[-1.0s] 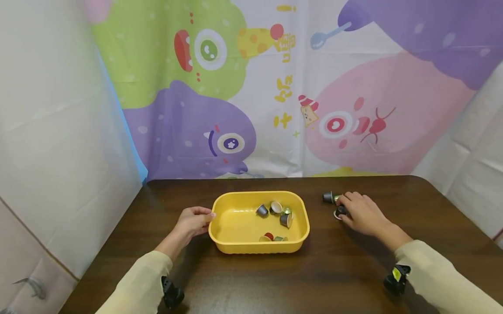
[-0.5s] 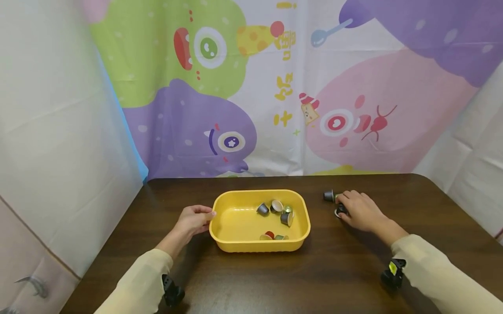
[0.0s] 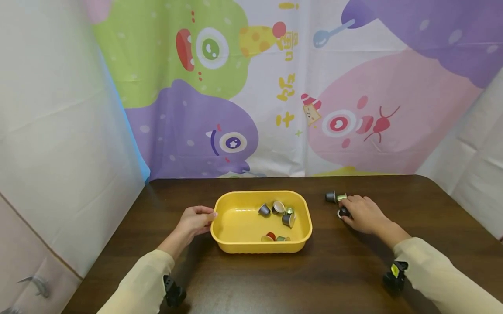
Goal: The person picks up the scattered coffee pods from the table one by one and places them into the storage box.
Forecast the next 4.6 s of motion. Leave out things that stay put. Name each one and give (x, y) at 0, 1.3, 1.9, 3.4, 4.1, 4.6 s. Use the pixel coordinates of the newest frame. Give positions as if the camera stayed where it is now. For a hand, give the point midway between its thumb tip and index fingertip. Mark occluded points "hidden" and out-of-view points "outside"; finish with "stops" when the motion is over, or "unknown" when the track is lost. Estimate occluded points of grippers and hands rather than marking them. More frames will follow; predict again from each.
black coffee pod: (343, 212) (338, 213) (338, 214) (334, 211) (330, 207) (328, 206)
right hand: (335, 210) (330, 211) (331, 212) (326, 210) (323, 206) (321, 205)

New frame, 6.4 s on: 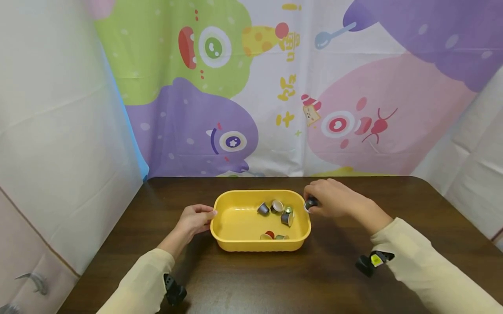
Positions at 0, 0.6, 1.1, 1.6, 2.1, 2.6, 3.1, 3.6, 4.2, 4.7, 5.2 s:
black coffee pod: (311, 203) (304, 201) (296, 201) (288, 200) (279, 206) (264, 221) stops
right hand: (303, 205) (298, 203) (291, 204) (283, 202) (275, 202) (281, 206) (294, 207) (305, 210) (311, 207) (329, 204) (341, 205)

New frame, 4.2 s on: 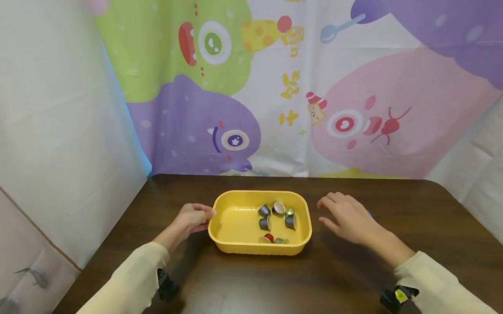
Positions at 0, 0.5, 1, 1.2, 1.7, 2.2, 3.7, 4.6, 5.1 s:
dark blue coffee pod: (371, 213) (371, 213) (371, 213) (371, 213) (364, 216) (364, 215) (351, 215) (345, 215) (343, 213)
right hand: (313, 211) (333, 208) (347, 209) (350, 209) (351, 210) (351, 214) (341, 214) (335, 215) (332, 212)

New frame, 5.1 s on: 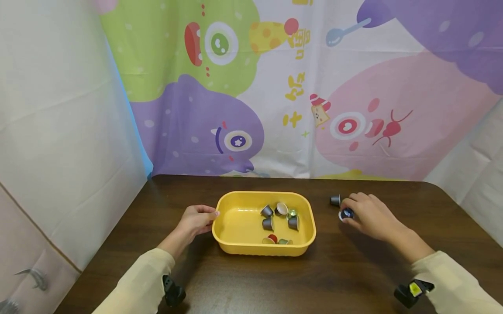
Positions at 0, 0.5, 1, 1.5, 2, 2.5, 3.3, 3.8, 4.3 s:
dark blue coffee pod: (346, 214) (343, 213) (342, 210) (338, 207) (334, 206) (328, 204) (319, 206) (312, 208) (302, 207)
right hand: (335, 213) (333, 212) (331, 211) (328, 206) (325, 205) (318, 204) (311, 207) (305, 211) (295, 210)

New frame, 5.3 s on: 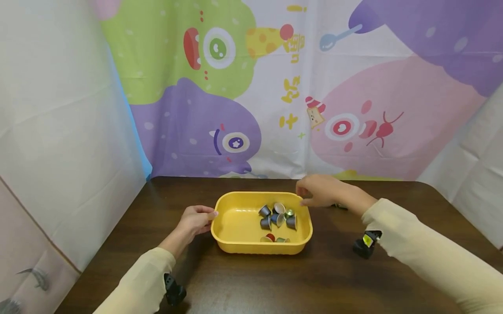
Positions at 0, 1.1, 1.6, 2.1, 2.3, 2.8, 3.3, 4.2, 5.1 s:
right hand: (295, 199) (330, 196) (335, 200) (334, 201) (335, 202) (336, 201) (336, 201) (337, 204) (338, 206)

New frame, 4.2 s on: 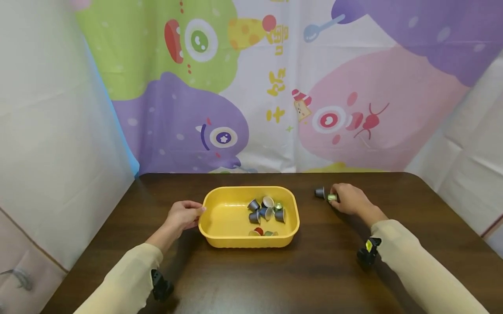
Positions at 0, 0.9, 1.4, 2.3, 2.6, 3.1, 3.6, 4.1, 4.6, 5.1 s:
metallic green coffee pod: (332, 198) (334, 201) (333, 200) (328, 197) (326, 198) (323, 197) (320, 198) (318, 197) stops
right hand: (325, 197) (326, 199) (326, 198) (320, 195) (319, 195) (316, 195) (313, 195) (311, 196) stops

